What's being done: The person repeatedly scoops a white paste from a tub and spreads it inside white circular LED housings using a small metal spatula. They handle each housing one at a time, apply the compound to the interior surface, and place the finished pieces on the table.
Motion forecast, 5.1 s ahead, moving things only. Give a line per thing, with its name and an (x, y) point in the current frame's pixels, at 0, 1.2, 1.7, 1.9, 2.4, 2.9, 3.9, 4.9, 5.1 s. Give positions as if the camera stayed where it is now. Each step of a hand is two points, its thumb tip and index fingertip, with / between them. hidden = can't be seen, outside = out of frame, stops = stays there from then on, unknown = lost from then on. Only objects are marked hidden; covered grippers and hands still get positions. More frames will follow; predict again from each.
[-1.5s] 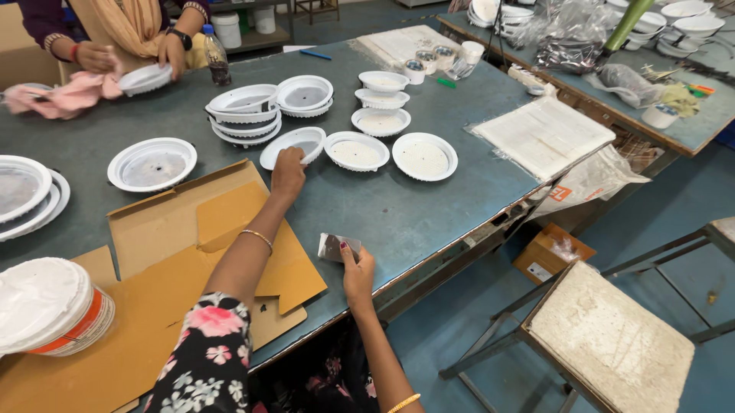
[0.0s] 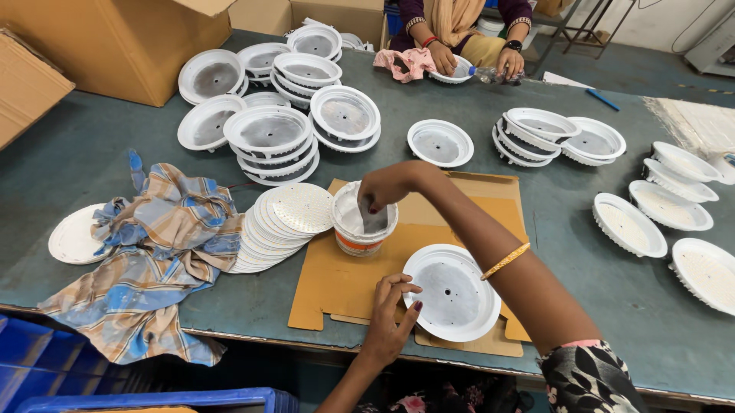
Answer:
small metal spatula: (373, 215) (382, 192) (464, 270) (456, 275) (459, 312) (496, 296) (462, 343) (465, 350) (495, 317)
white circular LED housing: (450, 291) (450, 292) (445, 292) (447, 293) (448, 298) (470, 319) (469, 316) (475, 328) (471, 327)
left hand: (420, 305)/(418, 292) (413, 304)/(414, 294) (404, 297)/(403, 283) (408, 292)/(398, 269) (426, 262)/(436, 259) (461, 301)/(465, 276) (456, 278)/(465, 269) (462, 312)/(462, 288) (456, 309)/(457, 286)
right hand: (374, 213)/(366, 212) (380, 189)/(389, 171) (472, 278)/(471, 263) (464, 297)/(455, 270) (468, 333)/(461, 307) (488, 293)/(487, 295) (475, 365)/(458, 346) (466, 357)/(464, 340) (491, 323)/(486, 304)

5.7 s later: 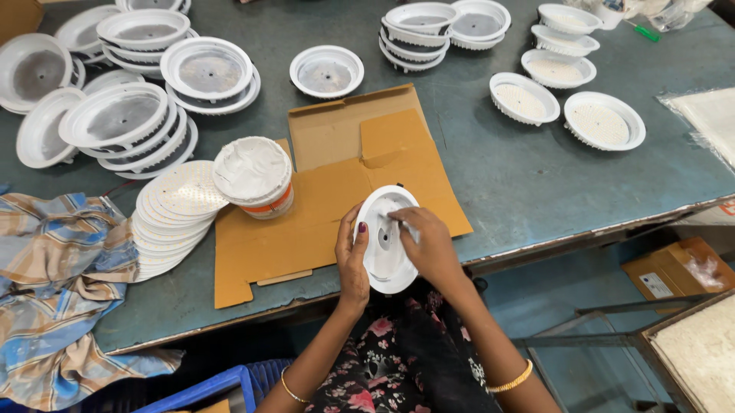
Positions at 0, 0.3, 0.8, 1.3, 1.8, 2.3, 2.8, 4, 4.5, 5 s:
small metal spatula: (399, 221) (393, 282) (407, 266) (400, 223) (407, 216) (395, 247) (363, 253) (428, 208) (438, 227) (437, 229)
white circular LED housing: (388, 239) (389, 236) (391, 238) (390, 240) (389, 242) (391, 238) (390, 231) (379, 221) (384, 216) (386, 214)
white circular LED housing: outside outside outside outside outside outside outside outside outside (357, 96)
left hand: (362, 224)/(365, 205) (360, 224)/(364, 206) (364, 224)/(367, 207) (363, 229)/(366, 209) (360, 230)/(365, 211) (358, 218)/(368, 201) (357, 203)/(368, 191) (330, 196)/(346, 190) (343, 198)/(349, 191) (345, 101)/(341, 108)
right hand: (402, 228)/(392, 213) (393, 282)/(383, 265) (404, 268)/(395, 255) (399, 233)/(400, 212) (402, 214)/(406, 215) (390, 248)/(387, 235) (378, 272)/(360, 246) (421, 209)/(419, 202) (441, 231)/(441, 220) (433, 228)/(430, 219)

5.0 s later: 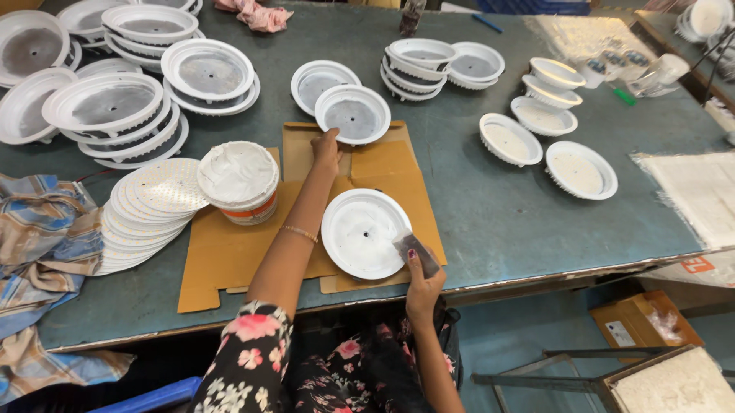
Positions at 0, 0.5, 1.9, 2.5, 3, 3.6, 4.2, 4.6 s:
small metal spatula: (416, 254) (415, 254) (432, 270) (428, 264) (424, 259) (414, 253) stops
white circular LED housing: (353, 115) (384, 121) (379, 217) (383, 226) (386, 192) (380, 164) (387, 168) (395, 150)
left hand: (340, 118)/(336, 124) (357, 144)/(361, 135) (345, 257)/(349, 231) (344, 264)/(351, 237) (350, 231)/(347, 205) (341, 197)/(352, 184) (345, 198)/(359, 183) (379, 144)/(384, 146)
right hand: (412, 252)/(410, 243) (411, 254)/(407, 245) (412, 258)/(409, 256) (414, 262)/(410, 262) (412, 254)/(410, 245) stops

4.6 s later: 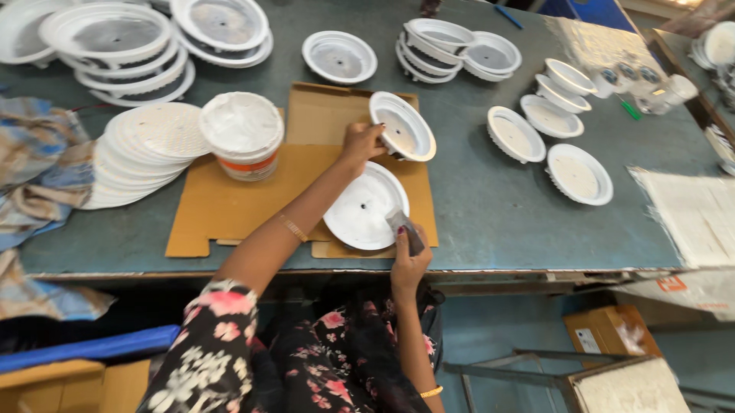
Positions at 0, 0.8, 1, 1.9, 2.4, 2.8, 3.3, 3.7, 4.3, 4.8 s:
small metal spatula: (405, 231) (361, 150) (282, 121) (263, 96) (292, 117) (284, 115) (307, 129) (294, 144) (288, 183) (298, 219)
flat round LED board: (173, 131) (179, 129) (174, 133) (207, 228) (179, 210) (185, 206) (183, 206) (174, 205) (265, 212) (296, 216)
left hand: (387, 118)/(391, 121) (203, 155)/(179, 113) (193, 166)/(179, 137) (143, 219)/(179, 204) (102, 215)/(159, 186) (102, 209)/(161, 178) (100, 208)/(156, 177) (86, 212)/(151, 177) (212, 206)/(264, 183) (251, 217)/(309, 186)
right hand: (401, 231)/(403, 222) (364, 161)/(364, 146) (294, 126)/(284, 115) (264, 104)/(248, 71) (289, 122)/(299, 102) (278, 115)/(290, 100) (304, 125)/(316, 124) (293, 140)/(305, 140) (295, 200)/(292, 171) (301, 252)/(296, 218)

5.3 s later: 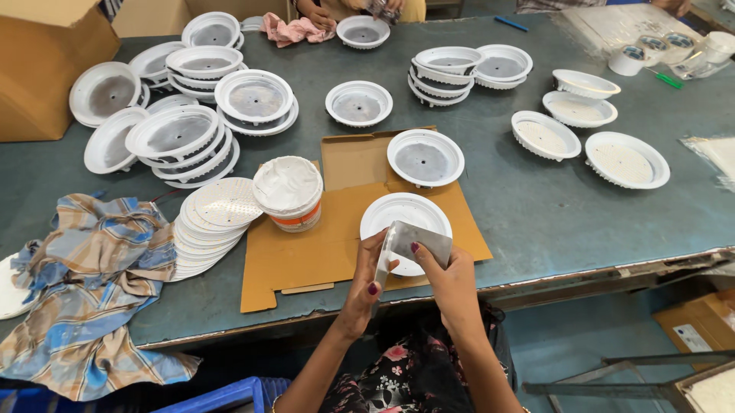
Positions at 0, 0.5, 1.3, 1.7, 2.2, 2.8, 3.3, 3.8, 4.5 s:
small metal spatula: (417, 244) (419, 266) (425, 249) (431, 288) (441, 303) (426, 287) (372, 200) (303, 185) (290, 180)
flat round LED board: (382, 262) (398, 262) (403, 262) (406, 270) (417, 257) (401, 258) (330, 261) (324, 271) (326, 270)
left hand: (374, 285)/(385, 228) (384, 250)/(404, 234) (369, 227)/(416, 233) (375, 238)/(421, 245) (424, 268)/(413, 224) (387, 265)/(392, 218) (282, 252)/(338, 226) (277, 265)/(332, 239) (279, 262)/(334, 236)
right hand: (415, 247)/(412, 246) (413, 272)/(412, 251) (439, 259)/(425, 241) (439, 294)/(429, 276) (431, 303)/(432, 298) (423, 288)/(417, 274) (371, 204)/(370, 193) (311, 182)/(302, 181) (294, 181)/(277, 157)

